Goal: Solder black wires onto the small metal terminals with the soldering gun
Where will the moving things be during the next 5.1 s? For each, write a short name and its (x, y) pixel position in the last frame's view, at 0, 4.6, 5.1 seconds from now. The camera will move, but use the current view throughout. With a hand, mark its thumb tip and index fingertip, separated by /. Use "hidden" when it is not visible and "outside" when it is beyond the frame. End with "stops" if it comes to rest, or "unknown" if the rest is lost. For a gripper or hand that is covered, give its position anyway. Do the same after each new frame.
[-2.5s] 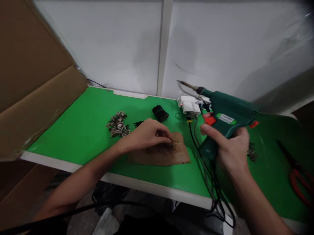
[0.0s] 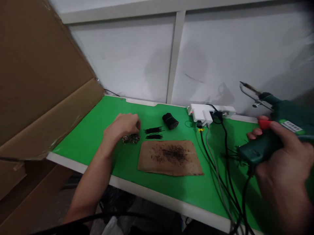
green soldering gun: (284, 125) (266, 199) (252, 211)
right hand: (269, 127)/(270, 122) (263, 207)/(236, 183) (238, 212)/(220, 194)

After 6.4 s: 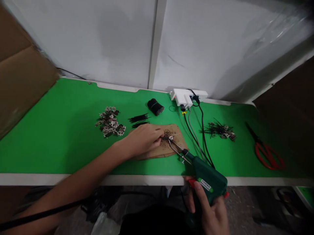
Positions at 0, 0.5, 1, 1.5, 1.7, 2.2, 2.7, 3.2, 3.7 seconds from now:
green soldering gun: (206, 181) (207, 180) (207, 179) (208, 178) (208, 179) (207, 178) (207, 178) (206, 181) (246, 193)
right hand: (198, 180)/(191, 192) (198, 182)/(191, 181) (200, 182)/(192, 179) (199, 182)/(191, 179) (200, 183)/(192, 182) (198, 181)/(192, 180) (198, 181)/(192, 181) (195, 181)/(188, 181) (233, 193)/(224, 182)

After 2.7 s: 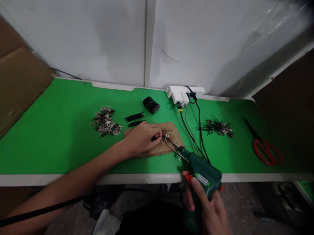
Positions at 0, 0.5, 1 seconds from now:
green soldering gun: (203, 176) (202, 178) (240, 189)
right hand: (193, 178)/(188, 179) (190, 178)/(184, 178) (227, 189)/(220, 178)

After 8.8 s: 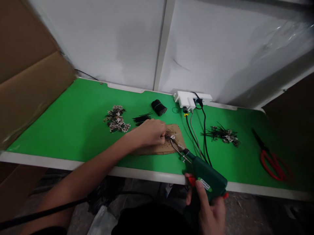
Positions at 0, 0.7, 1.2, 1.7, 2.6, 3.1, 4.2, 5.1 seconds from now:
green soldering gun: (206, 181) (207, 177) (207, 174) (207, 173) (206, 175) (206, 175) (205, 175) (266, 203)
right hand: (197, 182)/(193, 189) (198, 178)/(193, 184) (198, 177)/(192, 177) (199, 176)/(194, 176) (198, 177)/(193, 175) (198, 177)/(193, 179) (199, 179)/(193, 177) (244, 193)/(244, 190)

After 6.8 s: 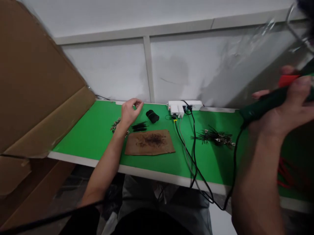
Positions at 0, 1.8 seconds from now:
left hand: (144, 104)/(143, 105) (140, 125)/(142, 125)

